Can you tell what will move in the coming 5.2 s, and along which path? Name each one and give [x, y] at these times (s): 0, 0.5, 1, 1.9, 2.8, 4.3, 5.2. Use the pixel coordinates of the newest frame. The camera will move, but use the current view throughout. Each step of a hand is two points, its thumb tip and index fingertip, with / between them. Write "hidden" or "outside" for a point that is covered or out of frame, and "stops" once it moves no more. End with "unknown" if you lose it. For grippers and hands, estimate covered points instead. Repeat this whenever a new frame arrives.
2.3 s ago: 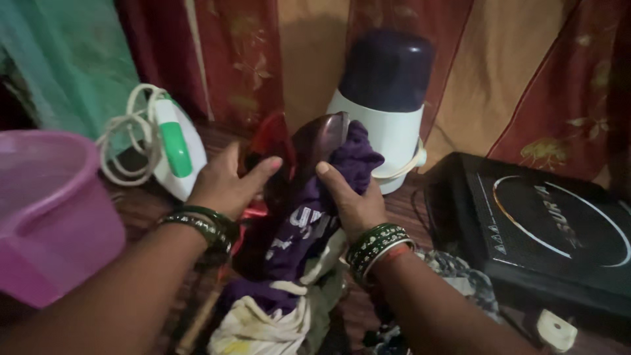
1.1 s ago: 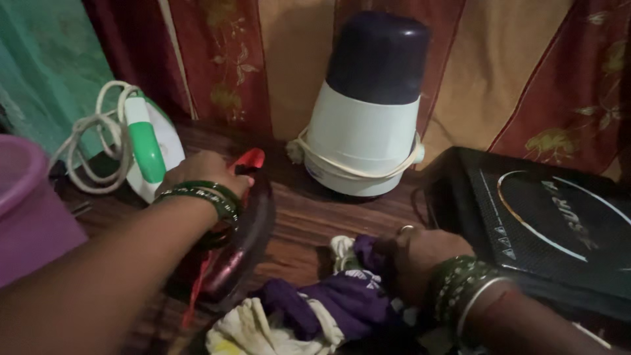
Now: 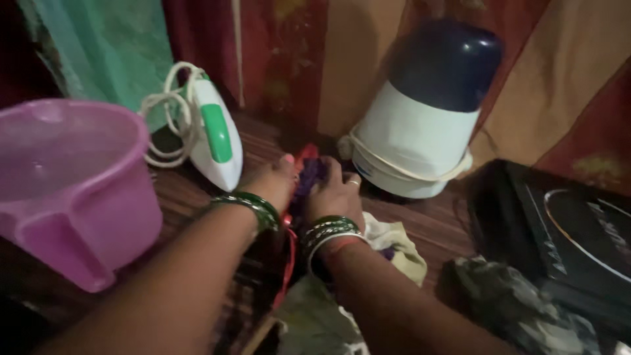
purple and cream cloth: [340, 251] [323, 260] [336, 240] [469, 257] [486, 269] [505, 295] [505, 295]
red iron cord with tan tape wrapping: [266, 325] [266, 325] [266, 325] [266, 325] [237, 236] [344, 44] [296, 136]
left hand: [289, 152]/[285, 172] [285, 150]/[282, 176] [265, 144]/[242, 145] [279, 158]/[244, 150] [264, 247]/[261, 260] [315, 61]/[307, 59] [265, 146]/[258, 151]
right hand: [314, 178]/[327, 156] [318, 184]/[325, 172] [331, 152]/[335, 140] [462, 170]/[460, 140] [442, 345]/[425, 312] [338, 180]/[363, 146] [328, 188]/[333, 172]

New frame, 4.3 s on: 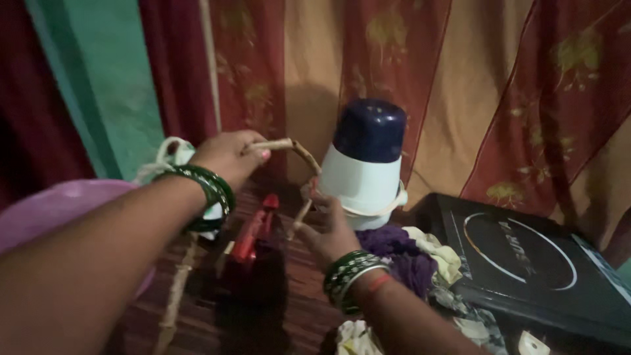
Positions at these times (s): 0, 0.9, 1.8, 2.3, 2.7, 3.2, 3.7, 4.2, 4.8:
red iron cord with tan tape wrapping: [281, 145] [267, 194] [217, 265] [228, 289] [244, 318] [244, 307] [231, 239] [256, 205] [239, 193]
left hand: [268, 152]/[266, 147] [246, 202]/[242, 206] [236, 235]/[232, 248] [238, 250]/[240, 259] [266, 255]/[262, 294] [239, 304]/[214, 311] [231, 222]/[199, 233] [237, 217]/[245, 196] [91, 222]/[91, 224]
right hand: [294, 224]/[312, 199] [295, 231]/[299, 218] [301, 242]/[302, 228] [243, 328]/[247, 314] [242, 290]/[232, 306] [277, 286]/[287, 267] [239, 298]/[240, 293] [282, 253]/[281, 262] [301, 242]/[300, 257]

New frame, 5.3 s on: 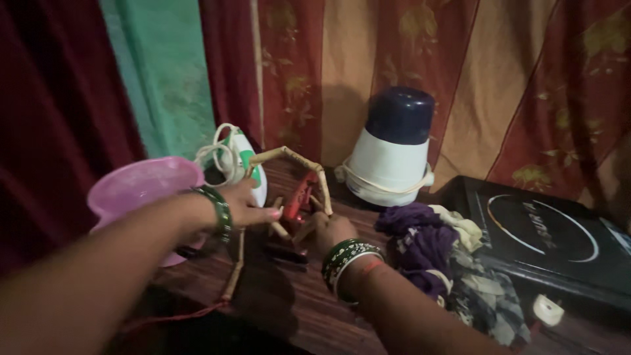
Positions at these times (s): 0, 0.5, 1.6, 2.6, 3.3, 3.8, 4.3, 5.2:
red clothes iron: [299, 212] [299, 212] [299, 212] [299, 212] [299, 212] [287, 218] [296, 210] [298, 195]
red iron cord with tan tape wrapping: [281, 153] [303, 165] [320, 174] [318, 196] [314, 196] [279, 252] [287, 248] [287, 215]
left hand: [272, 216]/[254, 201] [294, 222]/[287, 192] [305, 171]/[305, 171] [286, 157]/[292, 181] [275, 188]/[272, 200] [246, 210]/[242, 217] [263, 206]/[261, 198] [270, 193]/[276, 188]
right hand: [319, 219]/[304, 238] [324, 230]/[307, 236] [328, 212]/[335, 196] [324, 219]/[343, 199] [325, 215]/[335, 202] [319, 223]/[326, 206] [322, 216]/[334, 200] [294, 201]/[293, 184]

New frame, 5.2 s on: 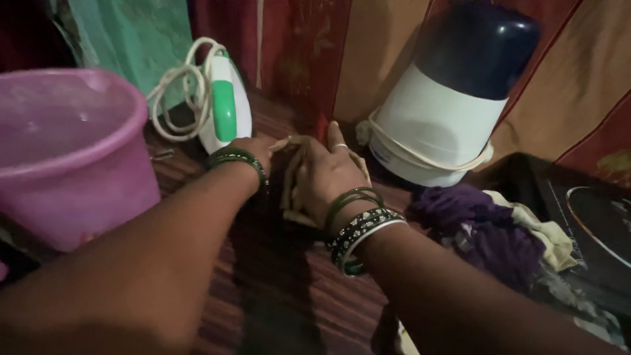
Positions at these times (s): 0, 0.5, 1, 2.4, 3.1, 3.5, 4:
red iron cord with tan tape wrapping: [289, 187] [282, 170] [278, 180] [349, 149] [340, 128] [336, 150] [271, 207]
left hand: [267, 152]/[275, 145] [269, 183]/[263, 180] [242, 284]/[226, 290] [339, 155]/[328, 150] [314, 105]/[321, 105] [300, 116]/[301, 114] [258, 136]/[260, 141]
right hand: [304, 170]/[304, 143] [298, 172]/[302, 138] [270, 259]/[236, 210] [356, 189]/[363, 172] [337, 198]/[360, 170] stops

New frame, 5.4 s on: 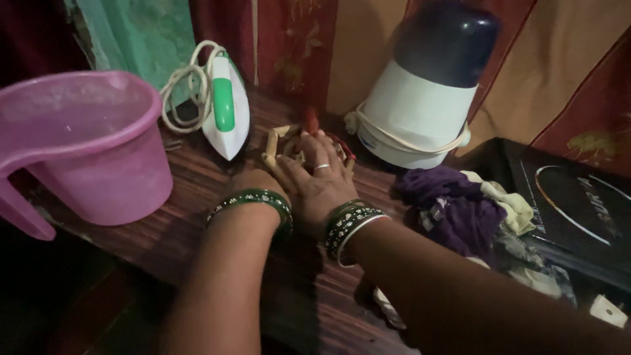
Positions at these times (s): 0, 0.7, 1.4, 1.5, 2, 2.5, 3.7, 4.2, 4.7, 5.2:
red iron cord with tan tape wrapping: [274, 163] [272, 160] [261, 204] [246, 211] [294, 174] [287, 137] [335, 131] [341, 97] [344, 115] [334, 121]
left hand: [273, 189]/[270, 183] [292, 211]/[278, 196] [252, 244]/[236, 241] [234, 253]/[226, 257] [294, 165]/[283, 171] [272, 154]/[248, 148] [312, 150]/[294, 136] [314, 88]/[315, 83] [312, 97]/[324, 104] [300, 100]/[310, 109]
right hand: [280, 192]/[280, 157] [276, 217]/[272, 170] [272, 212]/[273, 187] [269, 211]/[272, 187] [269, 215]/[284, 188] [309, 176]/[303, 184] [360, 162]/[360, 157] [358, 160]/[361, 144] stops

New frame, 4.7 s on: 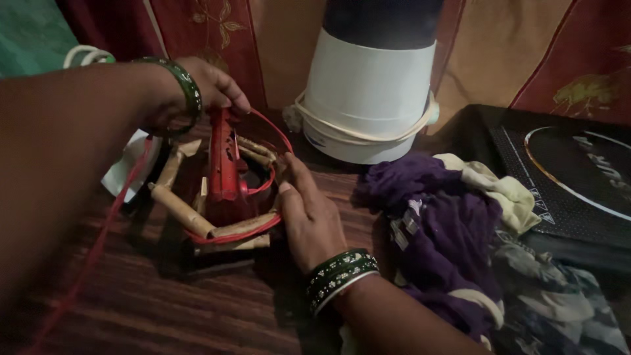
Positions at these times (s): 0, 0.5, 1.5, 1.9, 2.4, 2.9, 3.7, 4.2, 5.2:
red iron cord with tan tape wrapping: [266, 120] [260, 129] [241, 227] [251, 225] [248, 223] [171, 199] [110, 305] [232, 170] [250, 103]
left hand: [228, 104]/[247, 109] [222, 110]/[238, 118] [178, 168]/[178, 187] [195, 182]/[186, 192] [185, 179]/[201, 213] [201, 199]/[198, 219] outside [200, 152]/[215, 147] [206, 99]/[205, 100]
right hand: [290, 186]/[292, 154] [287, 186]/[287, 154] [293, 181]/[287, 157] [292, 179]/[285, 157] [287, 176]/[285, 156] [211, 254]/[158, 209] [165, 312]/[188, 276] [188, 217]/[194, 217] [298, 174]/[308, 137]

